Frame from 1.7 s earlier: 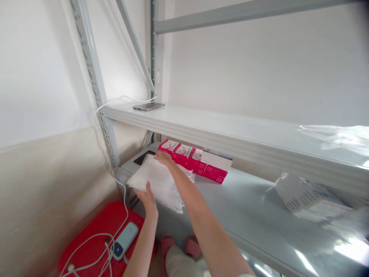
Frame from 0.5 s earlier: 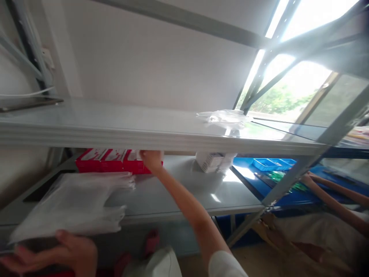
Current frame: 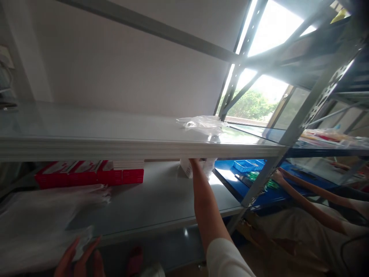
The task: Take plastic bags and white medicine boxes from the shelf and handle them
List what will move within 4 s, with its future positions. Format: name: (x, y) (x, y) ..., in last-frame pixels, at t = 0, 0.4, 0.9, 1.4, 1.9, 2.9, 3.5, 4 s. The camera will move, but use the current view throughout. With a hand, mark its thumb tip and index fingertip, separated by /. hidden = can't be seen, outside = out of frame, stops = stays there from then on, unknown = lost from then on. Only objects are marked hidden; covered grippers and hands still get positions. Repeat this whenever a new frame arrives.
clear plastic bag with handles: (181, 177) (174, 185) (161, 200) (159, 202) (160, 211) (157, 221) (160, 230) (160, 230)
stack of white and blue medicine boxes: (183, 177) (175, 186) (163, 201) (158, 207) (158, 207) (156, 205) (151, 207) (150, 196)

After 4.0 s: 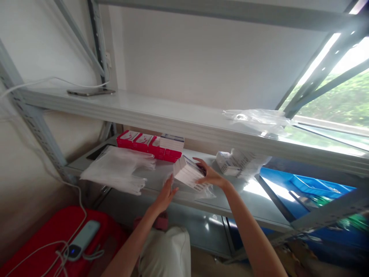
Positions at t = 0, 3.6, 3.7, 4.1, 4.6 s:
clear plastic bag with handles: (201, 189) (201, 189) (201, 189) (179, 181) (184, 185)
stack of white and blue medicine boxes: (189, 172) hidden (148, 139) stops

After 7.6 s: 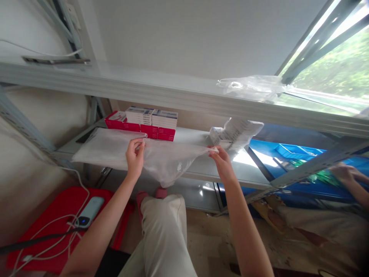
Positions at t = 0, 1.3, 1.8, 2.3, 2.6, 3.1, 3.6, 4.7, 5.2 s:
clear plastic bag with handles: (170, 161) (177, 156) (176, 161) (176, 165) (176, 167) (170, 167) (107, 148) (112, 144) (112, 144)
clear plastic bag with handles: (219, 137) (219, 137) (219, 137) (219, 137) (219, 137) (219, 137) (219, 137) (219, 137) (208, 142)
stack of white and blue medicine boxes: (219, 138) (219, 138) (219, 138) (219, 138) (219, 138) (219, 138) (219, 138) (219, 138) (210, 143)
left hand: (144, 143)/(141, 142) (173, 160)/(171, 166) (156, 173)/(153, 176) unknown
right hand: (212, 151)/(211, 150) (184, 163)/(181, 161) (208, 169)/(207, 168) (209, 177)/(206, 168) (165, 153)/(167, 148) (171, 142)/(177, 142) (102, 120)/(105, 117) (158, 120)/(158, 120) unknown

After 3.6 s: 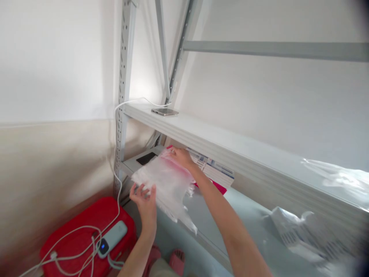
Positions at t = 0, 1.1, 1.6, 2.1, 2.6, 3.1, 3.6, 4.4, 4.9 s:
clear plastic bag with handles: (290, 229) (290, 229) (271, 229) (251, 229) (229, 229) (251, 240) (234, 234) (226, 239) (222, 236)
stack of white and blue medicine boxes: (290, 230) (290, 230) (275, 232) (257, 234) (235, 237) (257, 247) (248, 240) (244, 236) (237, 231)
right hand: (170, 154)/(171, 152) (216, 173)/(214, 172) unknown

